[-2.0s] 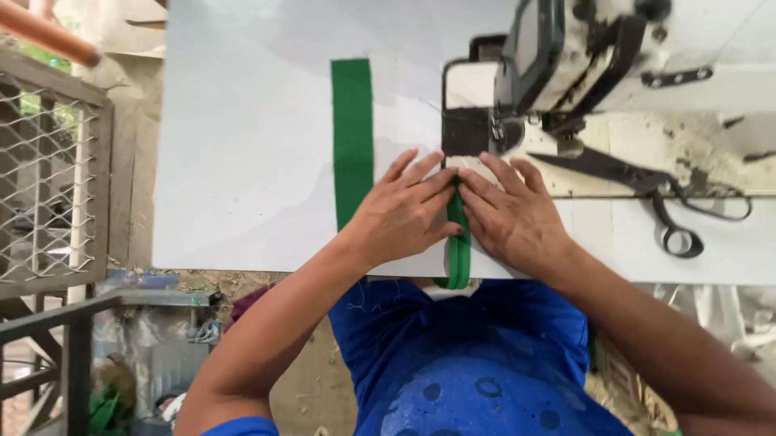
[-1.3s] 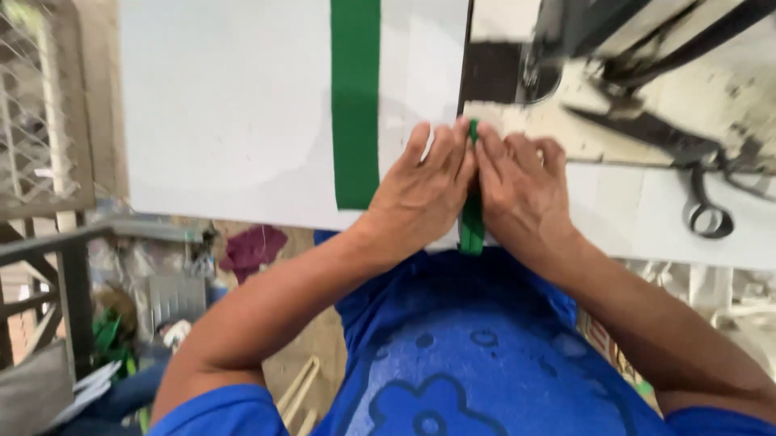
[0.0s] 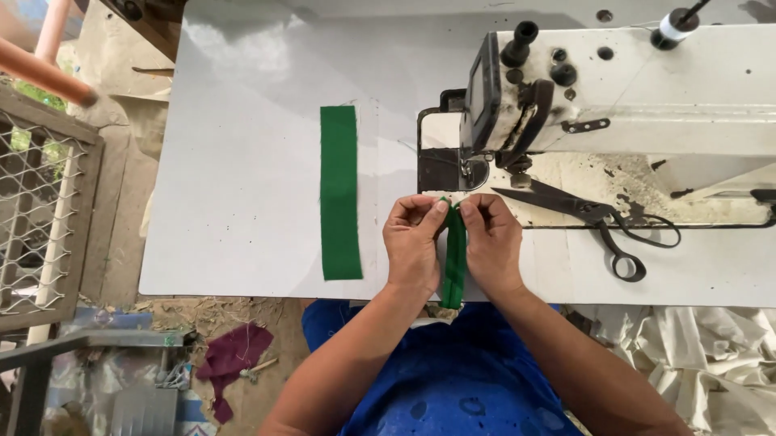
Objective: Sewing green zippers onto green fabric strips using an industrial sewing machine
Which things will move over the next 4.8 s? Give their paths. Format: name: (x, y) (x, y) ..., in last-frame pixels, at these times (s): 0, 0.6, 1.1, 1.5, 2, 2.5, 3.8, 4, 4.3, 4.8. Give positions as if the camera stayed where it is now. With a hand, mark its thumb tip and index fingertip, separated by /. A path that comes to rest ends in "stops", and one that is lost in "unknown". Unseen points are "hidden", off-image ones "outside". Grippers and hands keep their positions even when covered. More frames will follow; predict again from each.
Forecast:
green zipper: (455, 257) (422, 251) (417, 241) (412, 232) (411, 227) (410, 235) stops
green fabric strip: (341, 193) (339, 198) (355, 227) (355, 228) (354, 222) (347, 229) (325, 293) (322, 297) (328, 291) (321, 300)
left hand: (445, 203)/(431, 202) (358, 197)/(354, 177) (346, 147)/(345, 136) (350, 156)/(345, 142) (343, 152)/(339, 141) (336, 154)/(337, 140) (313, 270)/(316, 263) (310, 267)/(314, 264) (317, 264)/(316, 264) (315, 284)/(314, 280)
right hand: (468, 200)/(463, 206) (408, 204)/(413, 180) (383, 178)/(390, 172) (361, 167)/(368, 150) (369, 156)/(372, 149) (353, 147)/(351, 140) (329, 256)/(327, 265) (325, 256)/(326, 273) (328, 246)/(331, 254) (320, 274)/(336, 261)

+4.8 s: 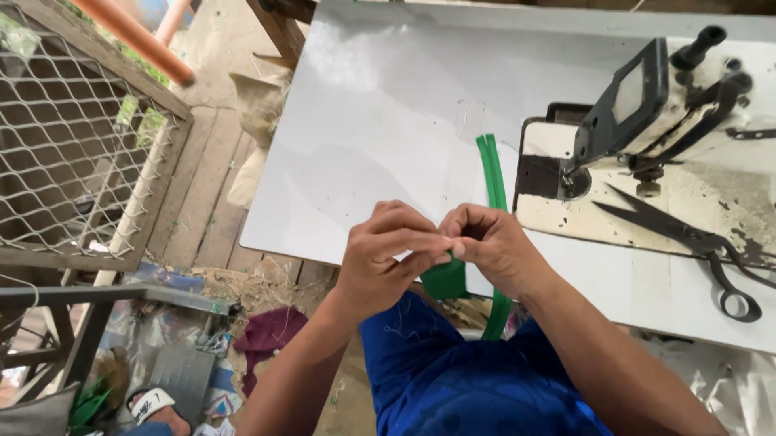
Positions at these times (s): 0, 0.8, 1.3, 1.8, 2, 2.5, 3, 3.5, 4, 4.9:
green zipper: (500, 236) (500, 258) (556, 274) (563, 267) (560, 266) (549, 268) (543, 272) (545, 265) (548, 263) (539, 267)
green fabric strip: (444, 271) (452, 252) (513, 267) (530, 258) (533, 255) (520, 260) (510, 262) (515, 259) (517, 255) (512, 260)
left hand: (448, 252)/(451, 247) (490, 208)/(491, 205) (549, 227)/(546, 224) (555, 220)/(560, 222) (554, 217)/(557, 223) (543, 213)/(546, 219) (535, 212)/(538, 219) (547, 214)/(537, 222) (552, 214)/(540, 219) (541, 214)/(540, 211)
right hand: (443, 248)/(451, 241) (501, 232)/(495, 219) (559, 255)/(554, 241) (556, 246)/(555, 225) (557, 246)/(554, 228) (549, 228)/(555, 217) (547, 229)/(553, 221) (549, 227)/(554, 218) stops

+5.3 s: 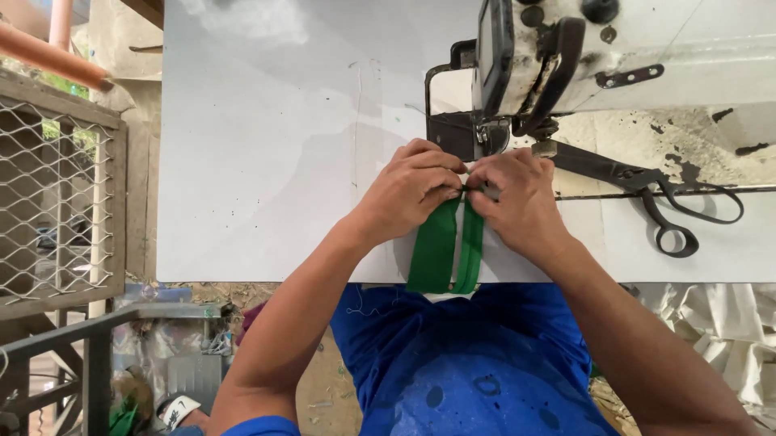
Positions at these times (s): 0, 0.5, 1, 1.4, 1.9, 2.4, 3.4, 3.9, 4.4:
green zipper: (472, 242) (479, 241) (513, 242) (502, 244) (498, 238) (505, 237) (503, 234) (495, 236) (486, 222)
green fabric strip: (434, 242) (436, 242) (440, 247) (430, 245) (410, 213) (408, 210) (387, 202) (391, 194) (389, 161)
left hand: (459, 189)/(462, 188) (454, 193)/(461, 196) (459, 200)/(456, 202) (450, 207)/(453, 194) (472, 191)/(477, 168) (476, 187)/(484, 167) (461, 155)/(465, 162) (469, 201)/(476, 181) (467, 206)/(481, 161)
right hand: (469, 192)/(474, 188) (473, 195)/(476, 181) (478, 193)/(467, 178) (476, 199)/(468, 182) (502, 201)/(496, 197) (482, 219)/(487, 203) (476, 235)/(485, 195) (473, 229)/(479, 191) (461, 216)/(481, 172)

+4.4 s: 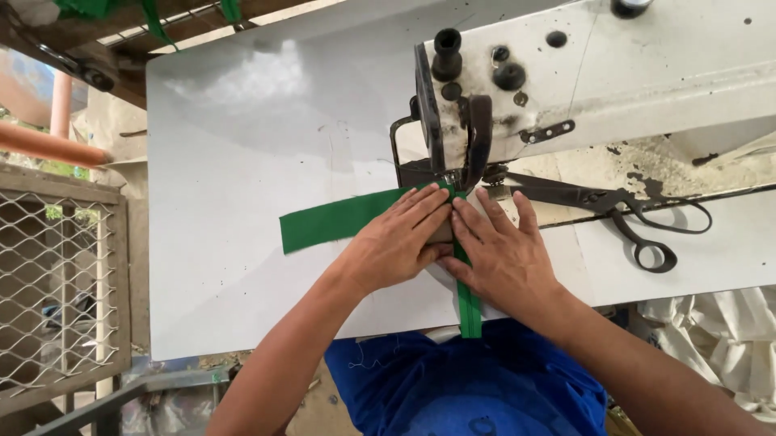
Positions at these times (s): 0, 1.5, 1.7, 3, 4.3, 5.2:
left hand: (445, 248)/(451, 205) (446, 232)/(447, 201) (444, 234)/(444, 203) (447, 219)/(446, 191) stops
right hand: (440, 260)/(453, 214) (452, 250)/(458, 215) (450, 249)/(461, 211) (449, 240)/(463, 196) (457, 220)/(456, 184) (464, 213)/(457, 185)

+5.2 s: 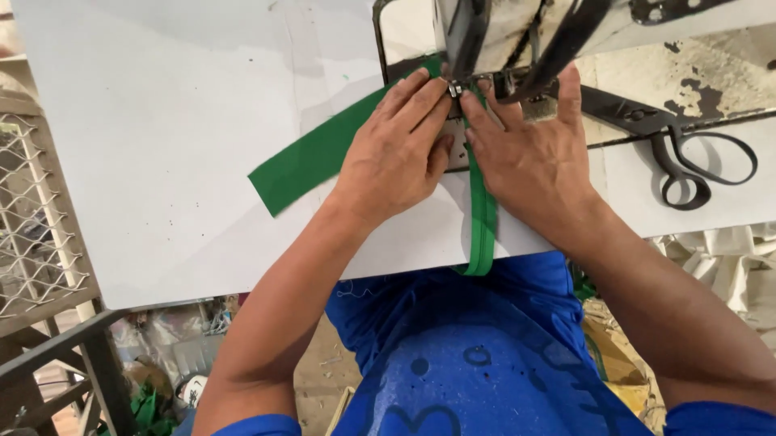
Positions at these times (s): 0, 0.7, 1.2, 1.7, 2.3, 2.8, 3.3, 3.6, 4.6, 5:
green zipper: (481, 184) (482, 175) (482, 175) (484, 187) (486, 188) (485, 187) (442, 185) (446, 189) stops
green fabric strip: (342, 140) (341, 134) (340, 135) (347, 138) (358, 137) (355, 128) (363, 144) (365, 151) (383, 163) (384, 151)
left hand: (447, 134)/(452, 98) (448, 132)/(448, 91) (449, 127)/(452, 87) (424, 117)/(447, 101) (440, 126)/(440, 99) (446, 117)/(437, 106) (448, 124)/(444, 114) (447, 131)/(443, 119) (434, 118)/(445, 108) (456, 130)/(457, 119)

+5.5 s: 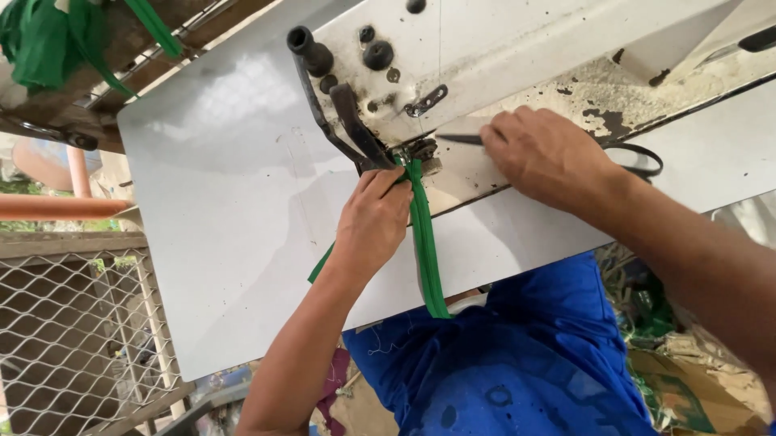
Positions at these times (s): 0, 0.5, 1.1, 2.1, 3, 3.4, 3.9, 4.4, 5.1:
green fabric strip: (356, 226) (358, 225) (355, 227) (361, 224) (362, 223) (362, 224) (365, 230) (367, 237) (375, 230)
large black scissors: (560, 151) (525, 195) (494, 211) (490, 212) (496, 213) (495, 214) (502, 213) (489, 205) (493, 207)
right hand: (505, 154)/(497, 140) (444, 175)/(468, 165) (431, 187)/(456, 176) (429, 185)/(451, 170) (433, 187)/(455, 171) (435, 184)/(455, 167) (433, 186)/(461, 169) (430, 188)/(452, 185) (431, 182)/(442, 183)

